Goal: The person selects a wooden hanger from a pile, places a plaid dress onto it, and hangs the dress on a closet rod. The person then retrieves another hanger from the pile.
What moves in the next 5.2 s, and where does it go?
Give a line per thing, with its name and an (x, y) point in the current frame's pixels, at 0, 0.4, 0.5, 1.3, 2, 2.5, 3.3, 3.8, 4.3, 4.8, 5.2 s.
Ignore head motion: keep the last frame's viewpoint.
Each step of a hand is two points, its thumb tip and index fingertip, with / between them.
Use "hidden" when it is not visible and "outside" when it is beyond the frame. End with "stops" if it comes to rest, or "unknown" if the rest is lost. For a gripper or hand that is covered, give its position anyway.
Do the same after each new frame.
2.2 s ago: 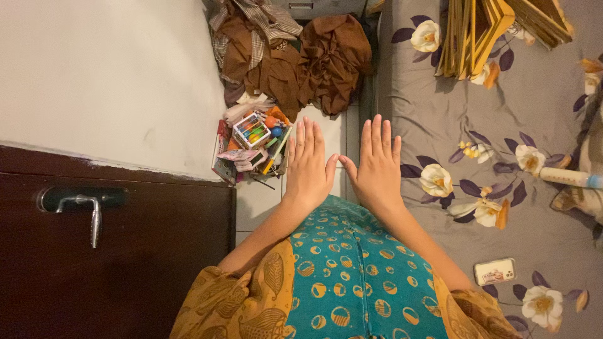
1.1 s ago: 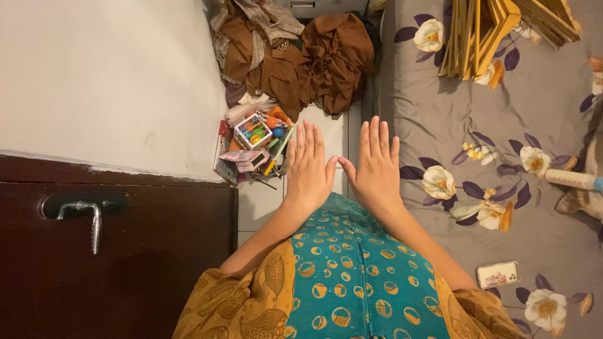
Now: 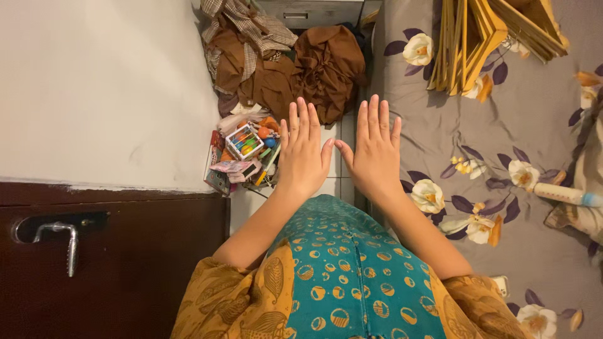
left hand: (331, 139)/(310, 104) (329, 123)/(307, 86) (329, 120)/(307, 83) (294, 28)/outside outside outside outside outside unknown
right hand: (336, 141)/(367, 103) (335, 124)/(362, 86) (334, 121)/(361, 83) (299, 32)/outside outside outside outside outside outside outside outside

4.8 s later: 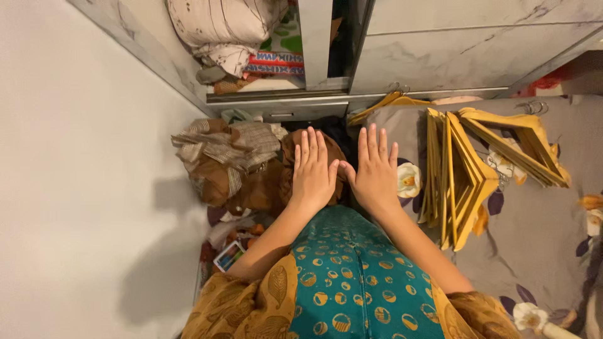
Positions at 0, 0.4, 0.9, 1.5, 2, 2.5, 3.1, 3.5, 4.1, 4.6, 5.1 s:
wooden hanger: (485, 180) (485, 180) (485, 180) (485, 180) (485, 180) (484, 180) (476, 174) (470, 173) (444, 148) (409, 124) (388, 130)
left hand: (336, 159)/(317, 132) (339, 139)/(323, 110) (370, 114)/(357, 83) (436, 104)/(435, 72) (470, 121)/(485, 105) (477, 122)/(491, 115) (483, 122)/(496, 112) (480, 121)/(493, 113) (474, 109)/(482, 95) (430, 92)/(429, 76) (388, 117)/(384, 98)
right hand: (341, 163)/(366, 129) (345, 141)/(370, 110) (375, 117)/(403, 85) (436, 109)/(469, 87) (475, 130)/(502, 122) (487, 167)/(508, 157) (494, 165)/(510, 149) (495, 170)/(505, 152) (495, 141)/(504, 116) (467, 105)/(480, 79) (437, 119)/(449, 85)

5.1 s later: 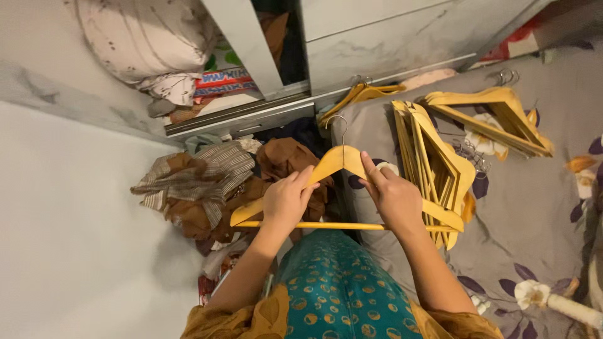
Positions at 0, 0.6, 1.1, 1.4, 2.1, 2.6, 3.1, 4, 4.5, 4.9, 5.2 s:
wooden hanger: (343, 162) (309, 195) (284, 201) (269, 172) (246, 162) (251, 163) (249, 161) (267, 137) (264, 137) (259, 138) (257, 141)
left hand: (316, 185)/(310, 166) (278, 237)/(271, 213) (244, 257)/(234, 231) (216, 230)/(203, 208) (148, 149)/(149, 122) (180, 123)/(193, 117) (177, 118)/(190, 108) (189, 195)/(174, 174) (185, 194)/(172, 171) (185, 198)/(172, 177) (186, 201)/(172, 181)
right hand: (360, 183)/(363, 153) (324, 227)/(321, 197) (297, 240)/(291, 209) (284, 209)/(270, 178) (256, 188)/(247, 160) (259, 184)/(277, 174) (258, 179)/(275, 169) (264, 162)/(284, 156) (262, 163)/(284, 157) stops

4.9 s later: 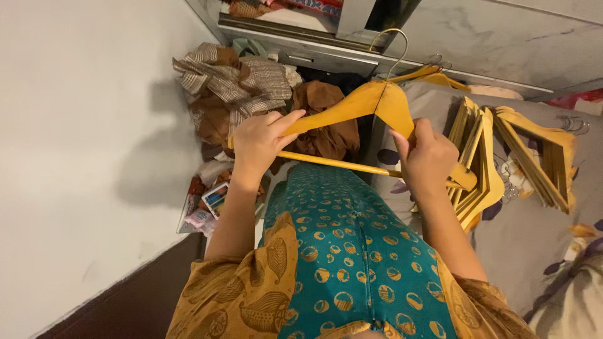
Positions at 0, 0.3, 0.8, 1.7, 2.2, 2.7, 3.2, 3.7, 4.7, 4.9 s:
wooden hanger: (378, 103) (375, 104) (375, 91) (389, 2) outside outside outside outside hidden hidden
marble-patterned sliding wardrobe door with mirror: (371, 21) (371, 21) (371, 21) (371, 21) (371, 21) outside outside outside outside outside
left hand: (298, 135)/(303, 109) (299, 139)/(301, 114) (297, 127)/(300, 99) (305, 65)/(304, 33) (325, 33)/outside (335, 20)/outside outside outside unknown
right hand: (389, 133)/(415, 135) (387, 132)/(414, 134) (387, 121)/(413, 128) (425, 15)/outside outside outside outside outside unknown

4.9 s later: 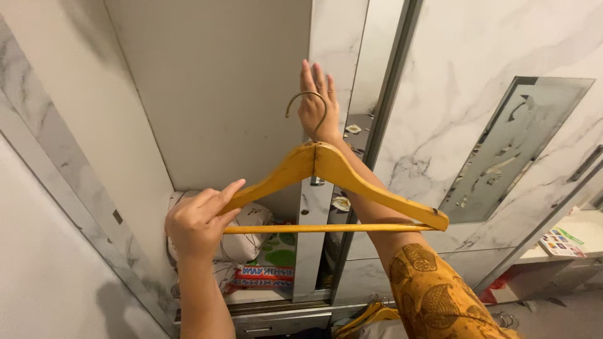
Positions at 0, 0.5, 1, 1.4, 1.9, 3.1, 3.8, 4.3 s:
wooden hanger: (314, 164) (316, 166) (328, 168) (334, 169) (323, 178) (322, 186) (328, 190) (324, 212)
marble-patterned sliding wardrobe door with mirror: (345, 132) (352, 132) (362, 135) (368, 136) (358, 146) (361, 160) (328, 265) (328, 265)
left hand: (240, 212)/(237, 180) (241, 215)/(240, 183) (252, 212)/(250, 182) (259, 210)/(258, 181) (249, 225)/(248, 193) (251, 232)/(248, 201) (255, 233)/(252, 203) (254, 257)/(251, 229)
right hand: (312, 97)/(307, 68) (324, 98)/(317, 67) (342, 96)/(335, 67) (347, 103)/(346, 75) (355, 104)/(352, 74) (364, 106)/(365, 81) (354, 117)/(365, 85) (398, 259)/(374, 226)

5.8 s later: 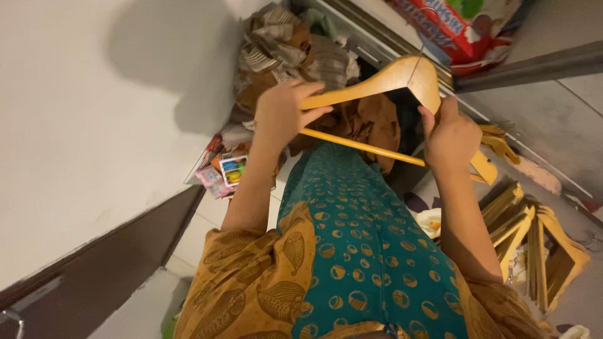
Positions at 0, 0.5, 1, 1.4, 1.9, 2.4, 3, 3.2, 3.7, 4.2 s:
wooden hanger: (410, 78) (379, 73) (375, 69) (375, 73) (414, 70) (449, 80) (468, 119) (483, 107) (503, 73) (481, 84)
brown and plaid dress: (287, 61) (286, 56) (298, 56) (298, 64) (353, 79) (422, 73) (427, 126) (429, 141) (430, 138) (407, 131)
left hand: (332, 110)/(321, 84) (265, 70)/(240, 55) (293, 71)/(271, 79) (300, 92)/(286, 89) (348, 92)/(349, 73) (428, 82)/(442, 56) (441, 89)/(527, 29) (479, 89)/(500, 70) (468, 76)/(494, 56) (468, 67)/(481, 63)
right hand: (419, 108)/(442, 115) (392, 102)/(412, 104) (384, 97)/(405, 98) (383, 99)/(402, 100) (405, 85)/(421, 46) (422, 107)/(441, 90) (499, 97)/(520, 99) (515, 89)/(534, 90) (528, 90)/(550, 83) (486, 101)/(525, 77)

